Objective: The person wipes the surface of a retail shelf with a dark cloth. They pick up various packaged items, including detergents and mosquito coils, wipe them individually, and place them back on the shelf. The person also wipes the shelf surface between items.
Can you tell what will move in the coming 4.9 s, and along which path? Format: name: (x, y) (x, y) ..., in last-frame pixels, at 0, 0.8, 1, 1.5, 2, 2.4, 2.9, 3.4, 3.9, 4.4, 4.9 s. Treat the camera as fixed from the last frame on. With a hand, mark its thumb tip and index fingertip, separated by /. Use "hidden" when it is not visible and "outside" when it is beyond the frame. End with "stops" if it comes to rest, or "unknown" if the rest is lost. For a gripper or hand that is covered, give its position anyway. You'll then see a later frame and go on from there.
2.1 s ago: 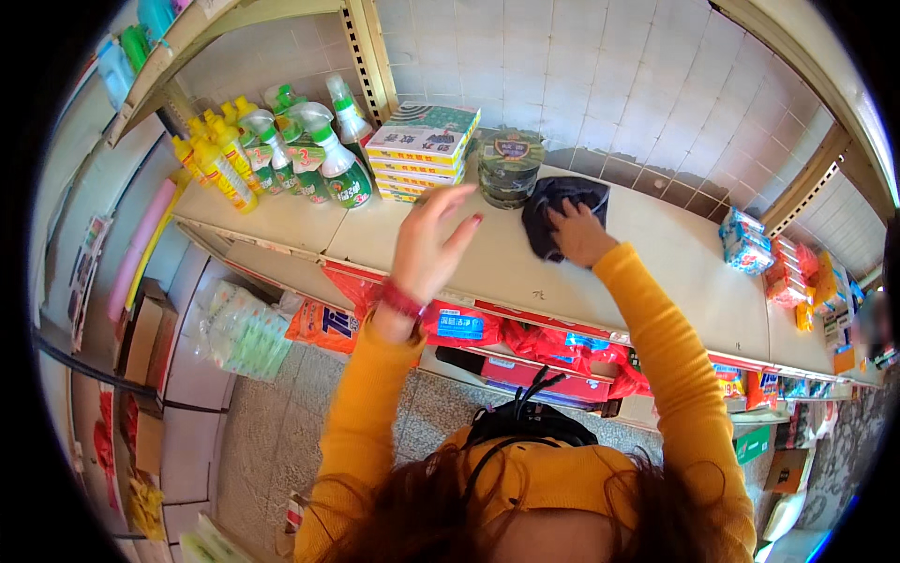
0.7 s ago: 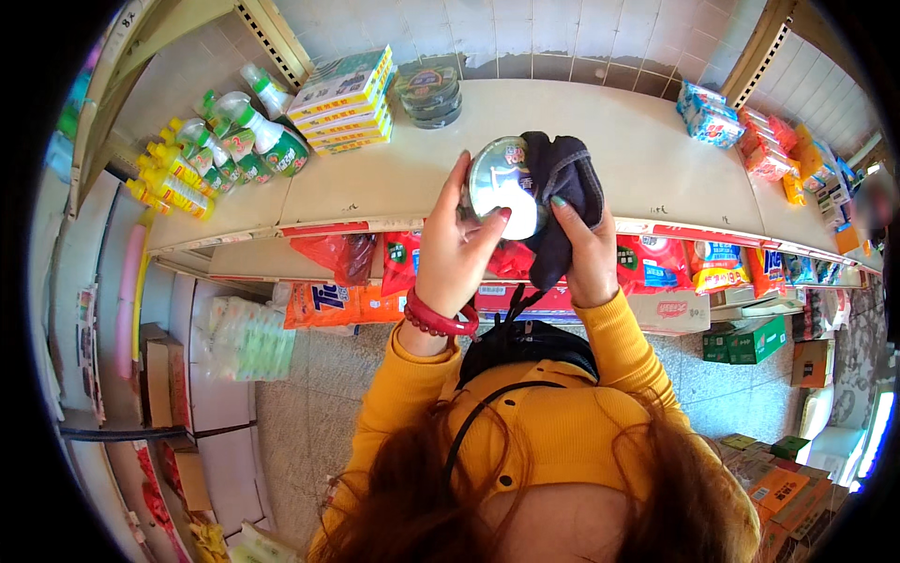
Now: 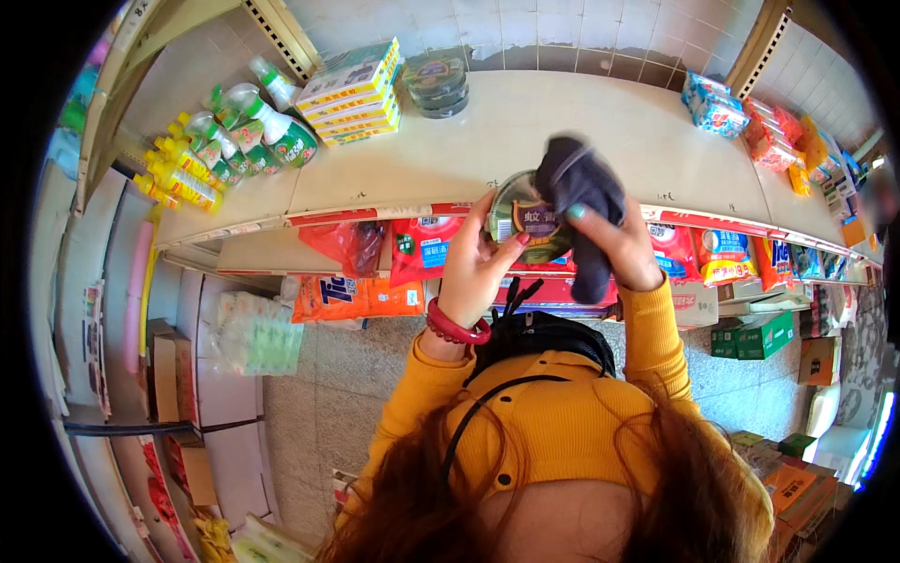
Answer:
dark cloth: (584, 197) (589, 113) (530, 90) (660, 169) (781, 327) (746, 241) (596, 188) (568, 202) (585, 233) (585, 241) (607, 222)
round green mosquito coil tin: (532, 218) (423, 205) (429, 203) (551, 95) (563, 88) stops
round green mosquito coil tin: (435, 72) (435, 72) (435, 72) (435, 72) (435, 72) (443, 71) (559, 142) (551, 195) (544, 239) (535, 247) (555, 204)
left hand: (526, 238)/(508, 192) (421, 228)/(401, 201) (426, 223)/(408, 198) (541, 96)/(540, 89) (515, 82)/(489, 37) (455, 92)/(415, 58) (561, 201)/(549, 116) (529, 244)/(528, 201) (522, 261)/(518, 214) (524, 264)/(509, 210) (536, 220)/(530, 195)
right hand: (578, 210)/(572, 163) (574, 112)/(562, 92) (515, 97)/(504, 78) (682, 184)/(667, 160) (793, 338)/(790, 321) (766, 257)/(754, 236) (610, 192)/(609, 167) (548, 255)/(543, 212) (579, 239)/(585, 183) (578, 263)/(587, 200) (594, 244)/(621, 180)

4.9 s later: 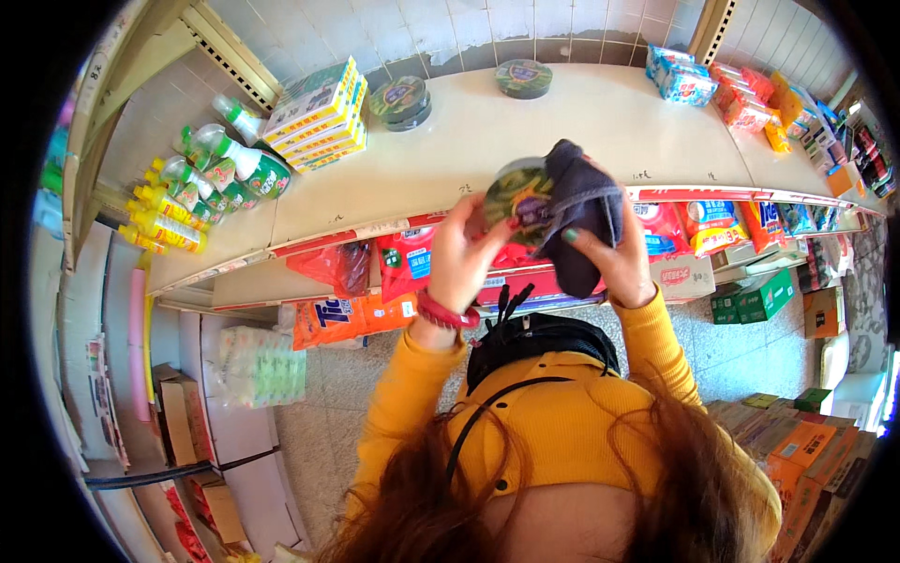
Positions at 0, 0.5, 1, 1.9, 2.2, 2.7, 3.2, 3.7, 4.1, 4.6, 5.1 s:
dark cloth: (582, 211) (697, 252) (704, 258) (734, 222) (713, 202) (673, 194) (572, 166) (624, 180) (609, 167) (639, 174) (659, 191)
round green mosquito coil tin: (526, 201) (514, 62) stops
left hand: (510, 219)/(501, 194) (506, 66)/(498, 77) (530, 95)/(486, 73) (426, 388)/(430, 383) (472, 428)/(473, 428) (456, 423)/(460, 424) (236, 314)/(255, 292) (450, 412)/(455, 415) (469, 411)/(474, 414) (472, 403)/(477, 405) (329, 328)/(337, 316)
right hand: (572, 235)/(590, 166) (716, 252)/(732, 232) (723, 257)/(734, 239) (765, 226)/(746, 196) (743, 200)/(719, 176) (705, 182)/(674, 156) (614, 151)/(582, 124) (662, 172)/(633, 143) (642, 161)/(612, 139) (673, 171)/(643, 146) (694, 192)/(667, 162)

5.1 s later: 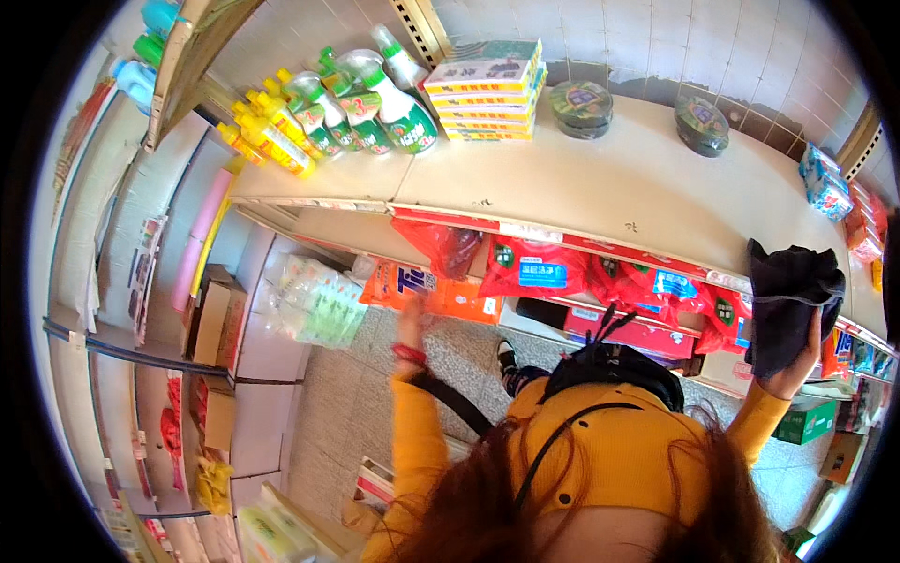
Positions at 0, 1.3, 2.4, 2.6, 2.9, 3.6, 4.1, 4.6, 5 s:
dark cloth: (792, 300) (793, 329) (783, 315) (740, 257) (716, 261) (695, 280) (676, 274) (650, 287) (719, 271)
round green mosquito coil tin: (581, 101) (581, 101) (613, 83) (703, 168) (688, 241) (642, 307) (626, 290) (604, 315) (650, 284)
left hand: (421, 303)/(432, 293) (735, 489)/(766, 486) (625, 122)/(587, 58) (688, 206)/(695, 107) (674, 267)/(670, 208) (655, 315)/(655, 269) (617, 306)/(616, 261) (581, 310)/(578, 264) (605, 279)/(598, 244)
right hand: (818, 313)/(807, 276) (816, 352)/(805, 323) (810, 329)/(797, 284) (764, 267)/(752, 231) (717, 268)/(726, 231) (670, 316)/(684, 259) (655, 296)/(676, 230) (640, 319)/(652, 260) (724, 299)/(731, 225)

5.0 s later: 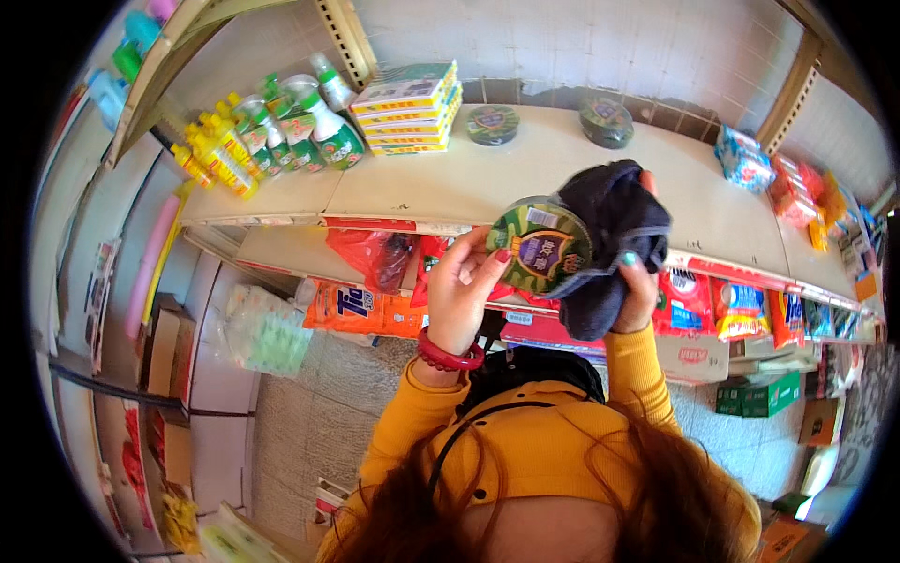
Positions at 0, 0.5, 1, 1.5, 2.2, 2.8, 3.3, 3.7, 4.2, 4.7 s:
dark cloth: (616, 236) (636, 215) (602, 219) (735, 299) (729, 301) (727, 310) (719, 307) (680, 262) (657, 256) (642, 257)
round green mosquito coil tin: (540, 248) (501, 172) (495, 169) (596, 99) (605, 99) (606, 99) stops
round green mosquito coil tin: (492, 124) (492, 124) (492, 124) (492, 124) (492, 124) (492, 124) (498, 124) (554, 130) (610, 236) (581, 250)
left hand: (504, 254)/(496, 227) (505, 215)/(498, 197) (508, 219)/(508, 197) (591, 101)/(589, 118) (620, 142)/(578, 86) (623, 145)/(584, 88) (514, 133)/(473, 93) (562, 152)/(515, 99) (602, 270)/(576, 186) (568, 264)/(561, 248)
right hand: (623, 257)/(626, 196) (657, 233)/(634, 200) (563, 232)/(617, 189) (743, 308)/(765, 295) (733, 308)/(752, 295) (735, 315)/(753, 302) (734, 314)/(746, 295) (700, 274)/(690, 250) (641, 265)/(645, 230) (623, 295)/(634, 248)

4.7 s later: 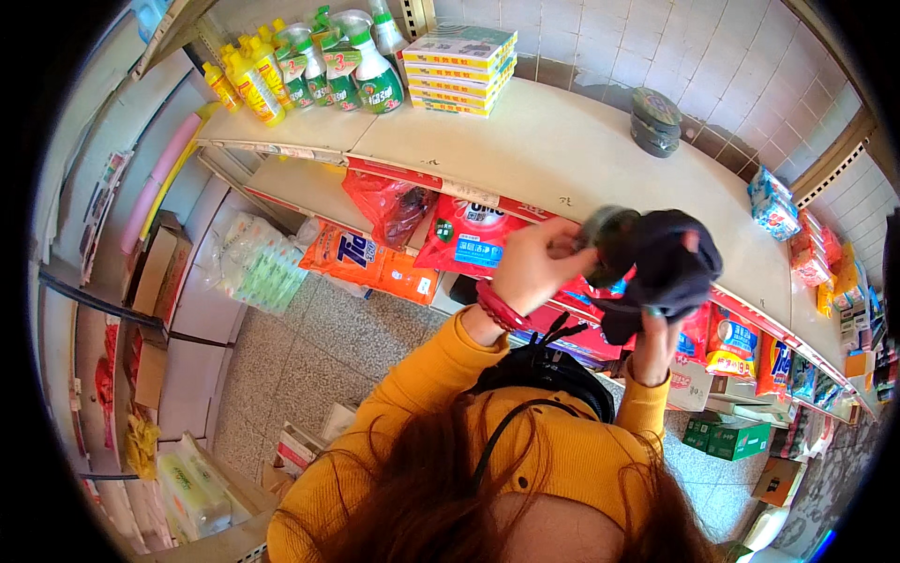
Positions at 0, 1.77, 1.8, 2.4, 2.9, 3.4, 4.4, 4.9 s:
dark cloth: (664, 267) (731, 313) (727, 316) (719, 330) (712, 327) (711, 323) (507, 79) (548, 129)
round green mosquito coil tin: (609, 245) (649, 101) (651, 96) (653, 99) (652, 100) (659, 104) stops
teal and white mosquito coil box: (460, 46) (460, 46) (460, 46) (460, 46) (460, 46) (460, 46) (467, 51) (470, 75)
left hand: (591, 256)/(586, 239) (620, 84)/(618, 98) (626, 82)/(622, 95) (658, 138)/(622, 64) (651, 142)/(632, 80) (604, 100)/(563, 33) (458, 56)/(403, 45) (445, 93)/(439, 78)
right hand: (638, 301)/(657, 257) (738, 316)/(762, 301) (737, 320)/(760, 307) (732, 334)/(755, 321) (724, 333)/(747, 320) (728, 331)/(741, 312) (506, 72)/(514, 63) (553, 125)/(565, 109)

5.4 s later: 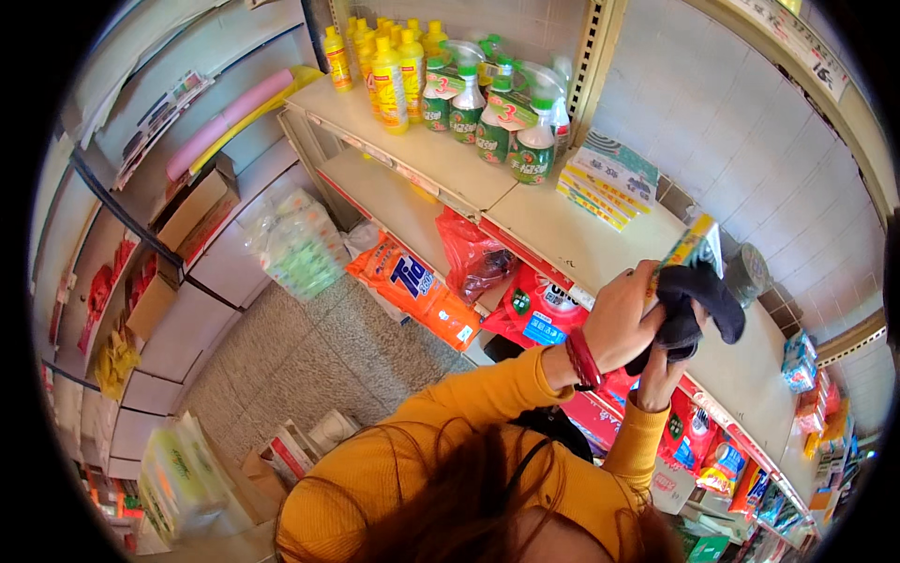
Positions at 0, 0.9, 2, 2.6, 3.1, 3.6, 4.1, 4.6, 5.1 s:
dark cloth: (692, 307) (714, 368) (643, 274) (655, 278) (760, 457) (733, 495) (690, 387) (667, 382) (669, 357)
teal and white mosquito coil box: (690, 256) (661, 325) (587, 244) (586, 239) (723, 341) (733, 356) stops
teal and white mosquito coil box: (615, 169) (615, 169) (615, 169) (615, 169) (615, 169) (615, 169) (615, 163) (613, 163) (619, 218)
left hand: (658, 298)/(654, 268) (609, 301)/(615, 291) (502, 237)/(515, 220) (504, 233)/(519, 215) (714, 332)/(701, 307) (634, 200)/(614, 172) (582, 155)/(568, 161) (585, 152)/(567, 159) (587, 249)/(586, 232)
right hand: (661, 335)/(687, 308) (710, 368)/(709, 347) (624, 291)/(620, 258) (652, 291)/(635, 270) (768, 477)/(768, 466) (746, 513)/(749, 494) (713, 402)/(722, 382) (687, 394)/(697, 374) (638, 376)/(669, 343)

